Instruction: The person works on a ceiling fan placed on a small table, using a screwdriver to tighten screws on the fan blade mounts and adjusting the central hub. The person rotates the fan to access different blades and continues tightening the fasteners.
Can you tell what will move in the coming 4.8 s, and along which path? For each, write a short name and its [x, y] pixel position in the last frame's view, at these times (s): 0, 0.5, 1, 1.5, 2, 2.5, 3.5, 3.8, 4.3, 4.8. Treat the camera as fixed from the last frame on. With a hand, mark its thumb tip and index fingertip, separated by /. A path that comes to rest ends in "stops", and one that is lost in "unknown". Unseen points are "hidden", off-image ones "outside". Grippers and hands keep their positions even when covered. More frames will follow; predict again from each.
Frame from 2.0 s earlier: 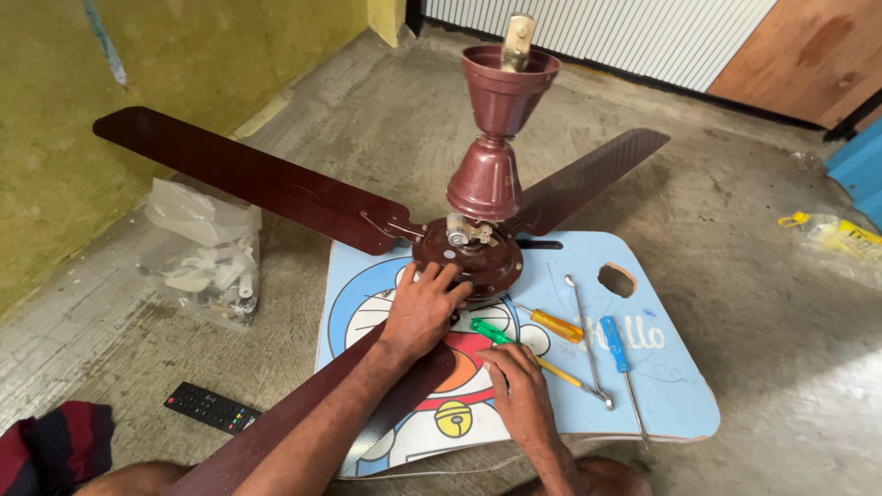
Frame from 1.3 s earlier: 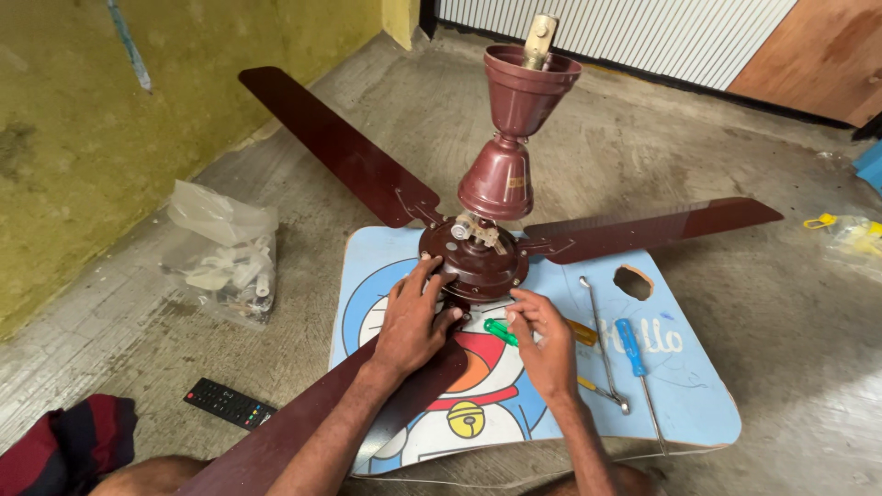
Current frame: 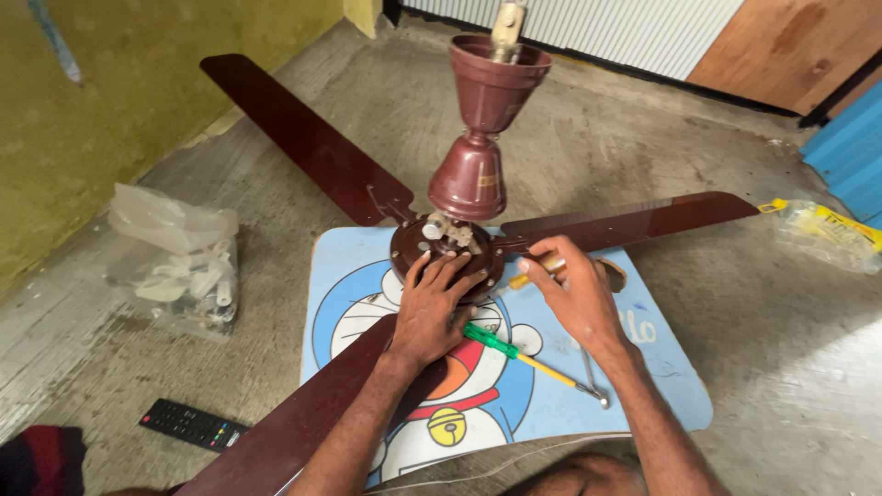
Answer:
detached maroon fan blade: [300, 420] [298, 440] [263, 461] [312, 447] [338, 458] [339, 464] [334, 475] [340, 471] [303, 470] [306, 478]
amber-handled screwdriver: [529, 276] [536, 326] hidden hidden hidden hidden hidden hidden hidden [544, 335]
left hand: [475, 315]/[482, 274] [448, 444]/[408, 324] [400, 447]/[349, 328] [416, 426]/[380, 300] [428, 419]/[378, 297] [422, 414]/[385, 296] [432, 414]/[386, 301] [410, 469]/[379, 336] [409, 479]/[423, 348] [460, 318]/[460, 302]
right hand: [526, 268]/[538, 256] [534, 332]/[540, 324] [499, 330]/[498, 315] [473, 295]/[477, 268] [509, 314]/[500, 308] [499, 330]/[502, 329] [509, 286]/[510, 264] [506, 310]/[506, 304] [499, 303]/[506, 305] [472, 312]/[465, 306]

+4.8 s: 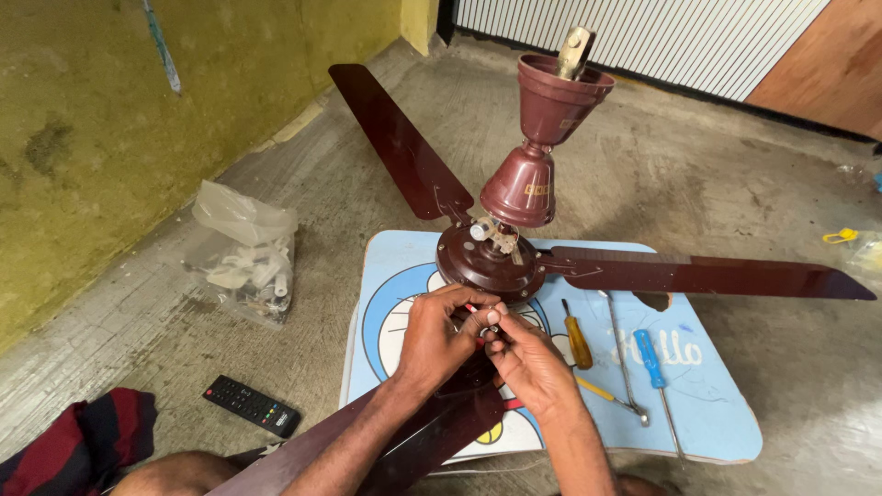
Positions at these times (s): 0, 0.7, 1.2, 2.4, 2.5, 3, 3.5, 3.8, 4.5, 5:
detached maroon fan blade: [345, 438] [345, 438] [345, 438] [353, 447] [351, 435] [343, 413] [352, 413] [353, 414] [361, 421] [367, 420]
small metal screw: [492, 328] [480, 307] [482, 309] [522, 325] [515, 305] [480, 272] [469, 282] stops
left hand: [492, 317]/[492, 302] [472, 303]/[479, 293] [477, 310]/[481, 302] outside/[375, 395] [375, 490]/[362, 371] [410, 453]/[392, 342] [415, 454]/[392, 343] [418, 458]/[391, 342] [428, 464]/[397, 349] [428, 461]/[397, 347]
right hand: [502, 314]/[495, 308] [493, 322]/[507, 301] [486, 322]/[503, 313] [526, 336]/[523, 323] [519, 315]/[516, 303] [486, 273]/[480, 264] [478, 282]/[467, 273] [476, 285]/[471, 278] [464, 287]/[471, 286] [472, 288]/[471, 281]

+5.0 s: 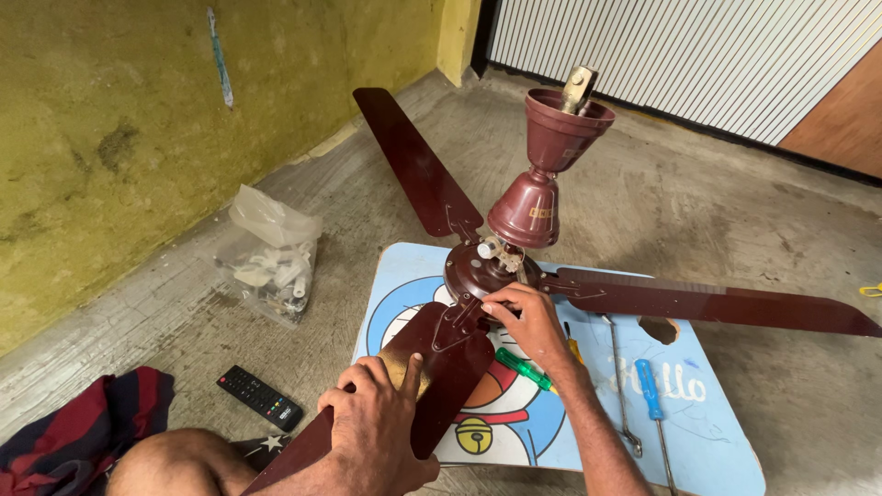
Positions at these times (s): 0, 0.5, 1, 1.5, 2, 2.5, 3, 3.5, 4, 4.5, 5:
detached maroon fan blade: [375, 415] [390, 399] [393, 393] [399, 388] [400, 385] [395, 377] stops
left hand: [430, 472]/[409, 358] [412, 438]/[415, 358] [396, 402]/[417, 361] [390, 385]/[415, 358] [393, 386]/[412, 358] [381, 378]/[409, 351] stops
right hand: [487, 308]/[486, 301] [479, 305]/[487, 302] [476, 302]/[488, 301] [477, 299]/[487, 301] [475, 300]/[485, 300] [471, 295]/[484, 299] [468, 296]/[483, 293] [472, 293]/[477, 290] stops

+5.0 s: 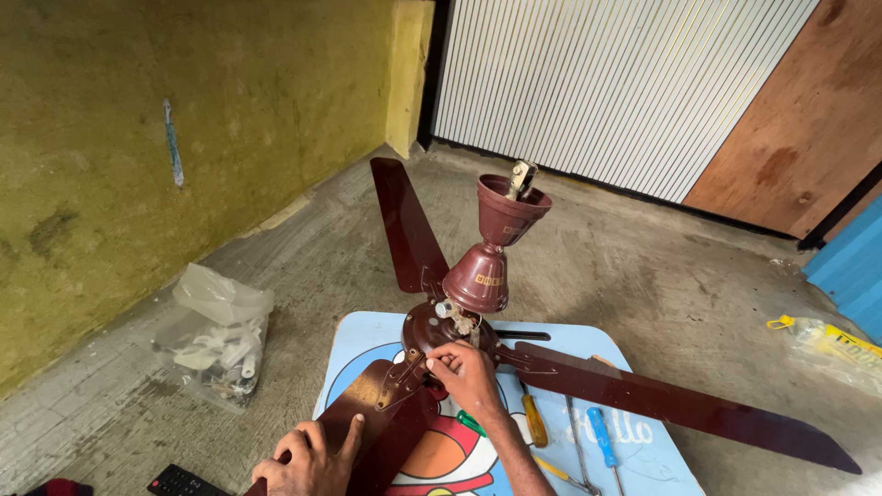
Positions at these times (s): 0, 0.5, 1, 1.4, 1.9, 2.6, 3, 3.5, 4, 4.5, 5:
detached maroon fan blade: [350, 449] [335, 466] [327, 462] [347, 475] [392, 480] [402, 443] [412, 442] [414, 442] [410, 446] stops
left hand: [335, 458]/[360, 423] outside/[363, 430] outside/[353, 427] [354, 485]/[372, 431] [349, 495]/[367, 448] [383, 369]/[383, 366] [424, 374]/[432, 364] [408, 394]/[418, 376] [409, 383]/[417, 369] [417, 376]/[422, 367] [413, 371]/[417, 361]
right hand: [429, 364]/[430, 356] [427, 361]/[435, 362] [430, 369]/[438, 374] [433, 374]/[444, 374] [437, 388]/[439, 386] [436, 384]/[442, 382] [436, 381]/[447, 382] [435, 380]/[445, 381] [434, 380]/[442, 380] [430, 378]/[438, 378] [432, 371]/[433, 359]

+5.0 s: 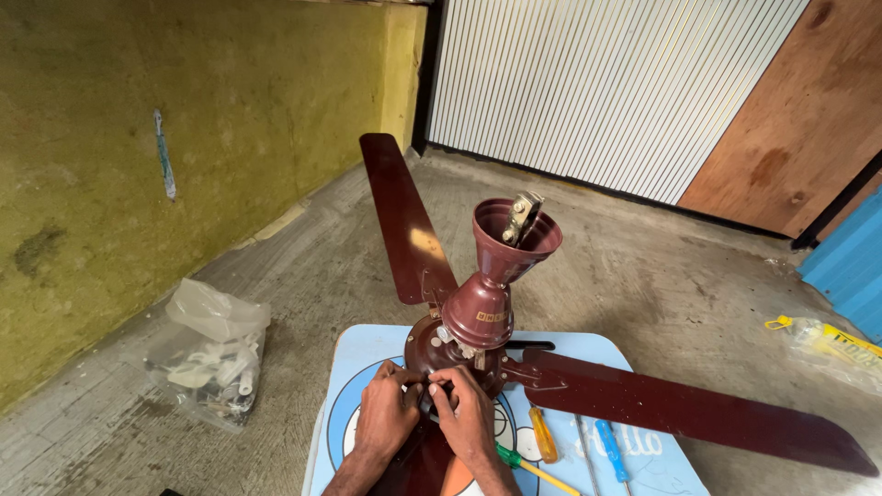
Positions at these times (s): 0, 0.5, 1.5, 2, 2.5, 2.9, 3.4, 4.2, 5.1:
detached maroon fan blade: [409, 466] [394, 465] [355, 484] [355, 487] [348, 473] [327, 482] outside outside [352, 470]
left hand: [415, 390]/[418, 379] [408, 390]/[397, 395] [393, 393]/[399, 381] [393, 391]/[400, 381] [389, 388]/[397, 377] [404, 454]/[396, 363] [394, 445]/[405, 361] [403, 450]/[401, 372] [410, 448]/[400, 369]
right hand: [434, 390]/[435, 377] [415, 381]/[409, 377] [413, 375]/[416, 371] [415, 371]/[416, 365] [410, 369]/[409, 362] [427, 355]/[425, 350] [426, 363]/[426, 358] [422, 373]/[414, 365] [414, 373]/[416, 366]

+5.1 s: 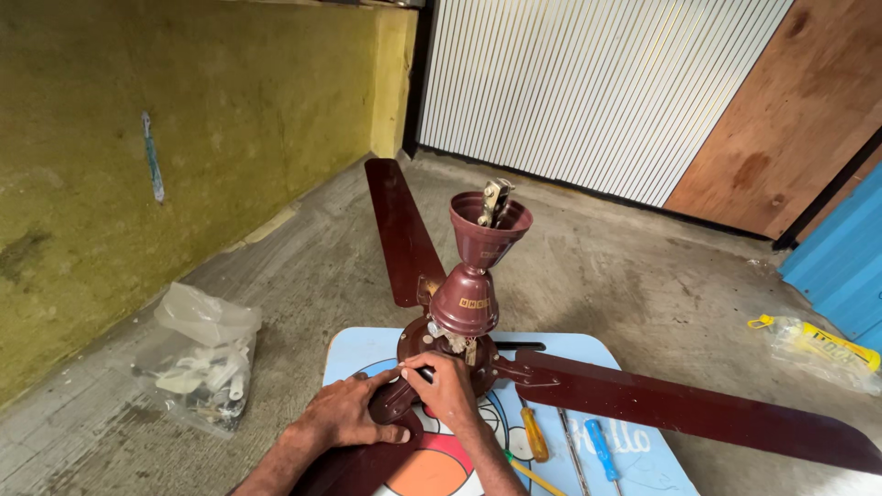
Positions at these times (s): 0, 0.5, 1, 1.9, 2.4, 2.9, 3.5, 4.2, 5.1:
detached maroon fan blade: [345, 468] [354, 462] [357, 459] [352, 463] [337, 476] [332, 483] [337, 479] outside outside
left hand: [402, 446]/[392, 369] [406, 445]/[396, 367] [406, 444]/[397, 369] [404, 444]/[394, 369] [403, 445]/[396, 365] [405, 447]/[397, 367] [407, 446]/[400, 366] [420, 472]/[389, 373] [419, 474]/[393, 379]
right hand: [406, 372]/[408, 366] [403, 373]/[410, 364] [406, 370]/[411, 365] [402, 374]/[411, 367] [407, 373]/[410, 363] [408, 375]/[408, 363] [409, 373]/[407, 364] [423, 364]/[418, 357] [416, 369]/[412, 365]

